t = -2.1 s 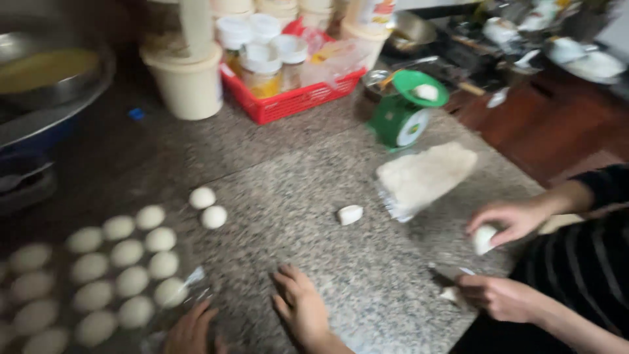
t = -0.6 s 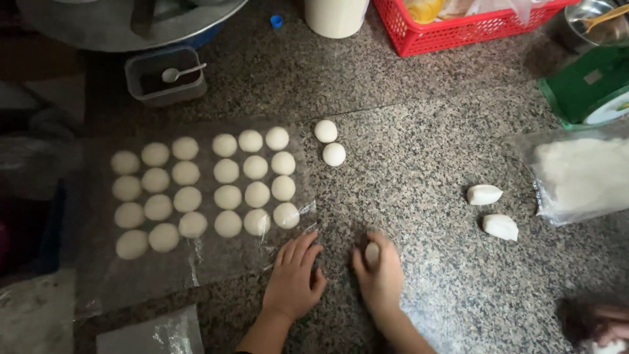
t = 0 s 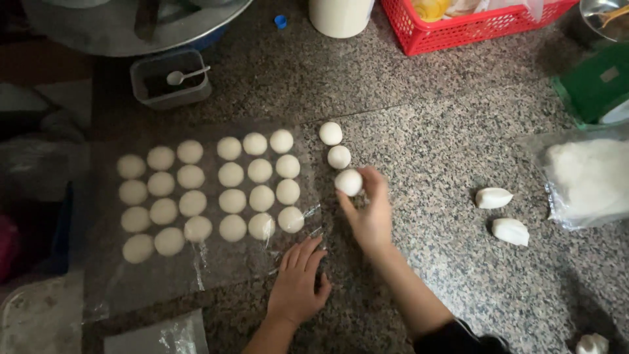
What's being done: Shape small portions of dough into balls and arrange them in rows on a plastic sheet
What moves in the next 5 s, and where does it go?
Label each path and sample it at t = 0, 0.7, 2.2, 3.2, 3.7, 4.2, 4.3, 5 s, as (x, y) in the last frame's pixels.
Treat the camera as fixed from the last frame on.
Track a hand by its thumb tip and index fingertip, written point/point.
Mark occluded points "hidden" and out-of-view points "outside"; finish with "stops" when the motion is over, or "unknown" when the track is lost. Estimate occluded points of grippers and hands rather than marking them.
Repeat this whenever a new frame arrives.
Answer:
white dough ball: (510, 231) (504, 220) (431, 287) (396, 293) (396, 293) (396, 293) (396, 293) (407, 278)
left hand: (325, 274)/(326, 252) (324, 272)/(325, 250) (326, 273)/(327, 248) (353, 347)/(344, 310) unknown
right hand: (339, 196)/(363, 173) (489, 211)/(520, 205) (415, 279)/(421, 259) unknown

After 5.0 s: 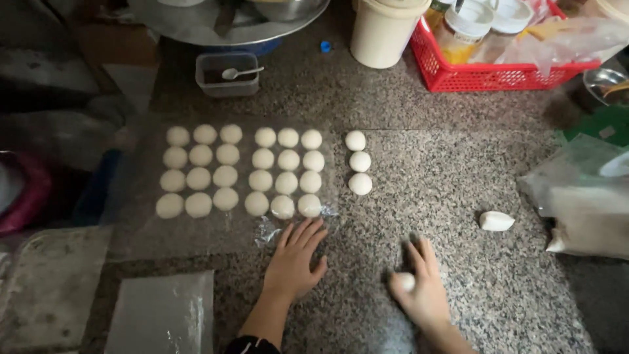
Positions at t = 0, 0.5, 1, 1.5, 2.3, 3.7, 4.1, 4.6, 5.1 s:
white dough ball: (404, 282) (398, 256) (383, 250) (369, 213) (361, 209) stops
white dough ball: (496, 221) (496, 221) (496, 221) (496, 221) (498, 212) (454, 318) (433, 318) (427, 296) (425, 281)
right hand: (390, 276)/(407, 246) (384, 254)/(393, 229) (365, 249)/(390, 226) (357, 227)/(389, 202) (500, 215)/(507, 204) (435, 306)/(439, 292) (417, 320)/(420, 303) (413, 297)/(416, 279) (409, 277)/(419, 254)

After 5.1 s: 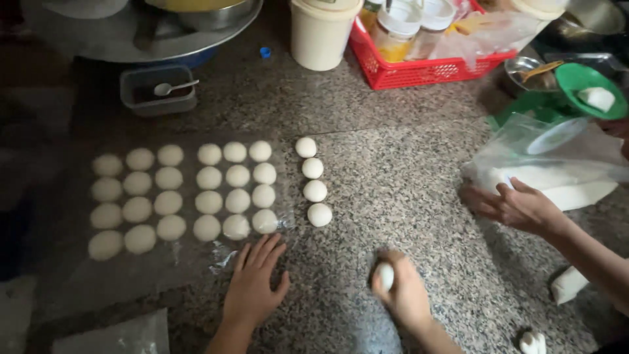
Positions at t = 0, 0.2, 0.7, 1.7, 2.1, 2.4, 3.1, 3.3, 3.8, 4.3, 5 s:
white dough ball: (385, 275) (367, 247) (356, 166) (331, 145) stops
right hand: (371, 273)/(377, 249) (353, 248)/(377, 227) (349, 187)/(375, 159) (378, 326)/(382, 302) (378, 328)/(383, 302) (381, 329)/(383, 305) (383, 332)/(382, 306) (385, 330)/(381, 307) (408, 323)/(406, 314) (512, 330)/outside (513, 350)/(517, 349)

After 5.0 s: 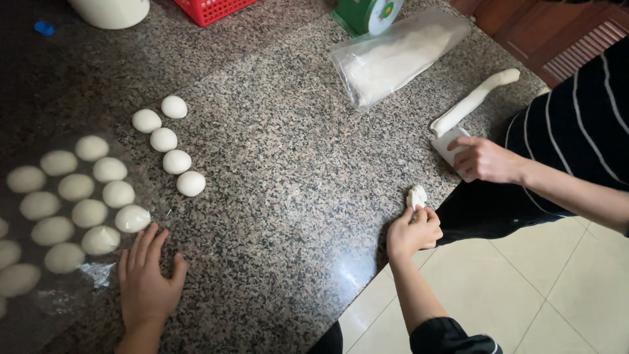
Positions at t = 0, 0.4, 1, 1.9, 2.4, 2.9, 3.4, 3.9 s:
white dough ball: (426, 135) (426, 135) (426, 135) (426, 135) (426, 135) (314, 133) (313, 239) (315, 240)
right hand: (411, 210)/(415, 208) (410, 222)/(412, 212) (320, 276)/(334, 248) (299, 292)/(289, 276) (285, 279)/(302, 240) (318, 142)/(322, 124) (312, 236)/(307, 215) (310, 243)/(309, 220)

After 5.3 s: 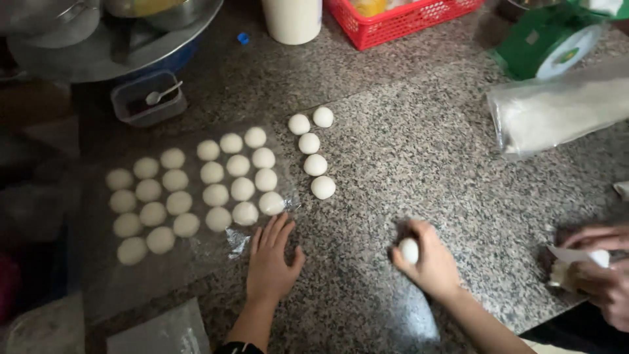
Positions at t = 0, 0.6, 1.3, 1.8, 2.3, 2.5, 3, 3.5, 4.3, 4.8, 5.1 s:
white dough ball: (409, 251) (377, 228) (329, 138) stops
white dough ball: (598, 259) (598, 259) (598, 259) (432, 181) (434, 222) (408, 256) (413, 253) (410, 239) (413, 252) (413, 235) (409, 276)
right hand: (392, 249)/(405, 224) (372, 244)/(394, 218) (340, 182)/(360, 157) (428, 188)/(430, 174) (420, 215)/(431, 196) (402, 260)/(397, 250) (402, 263)/(399, 245) (399, 253)/(434, 211) (400, 248)/(413, 226) (396, 229)/(399, 211) (401, 256)/(397, 273)

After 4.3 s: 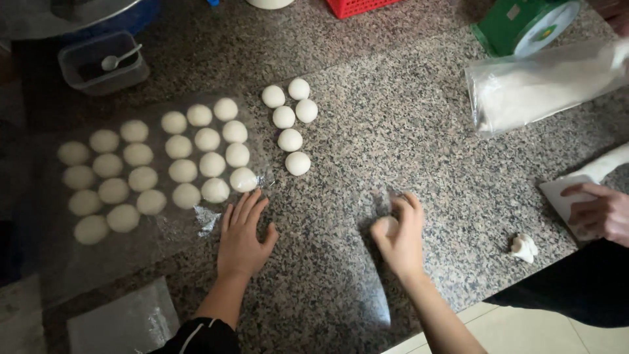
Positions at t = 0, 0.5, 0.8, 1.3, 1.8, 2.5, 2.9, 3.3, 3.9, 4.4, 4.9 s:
white dough ball: (387, 227) (388, 210) (382, 251) (386, 232) (388, 211) (351, 211) (353, 196) (350, 204) (316, 133) stops
white dough piece: (447, 173) (447, 173) (447, 173) (447, 173) (447, 173) (447, 173) (447, 173) (447, 173) (447, 173) (451, 163) (426, 226)
right hand: (376, 224)/(389, 202) (371, 205)/(375, 187) (375, 231)/(371, 247) (369, 231)/(372, 213) (373, 207)/(383, 185) (347, 214)/(352, 187) (338, 199)/(361, 172) (346, 216)/(363, 192) (320, 161)/(338, 134) (455, 170)/(458, 159) (417, 218)/(430, 203)

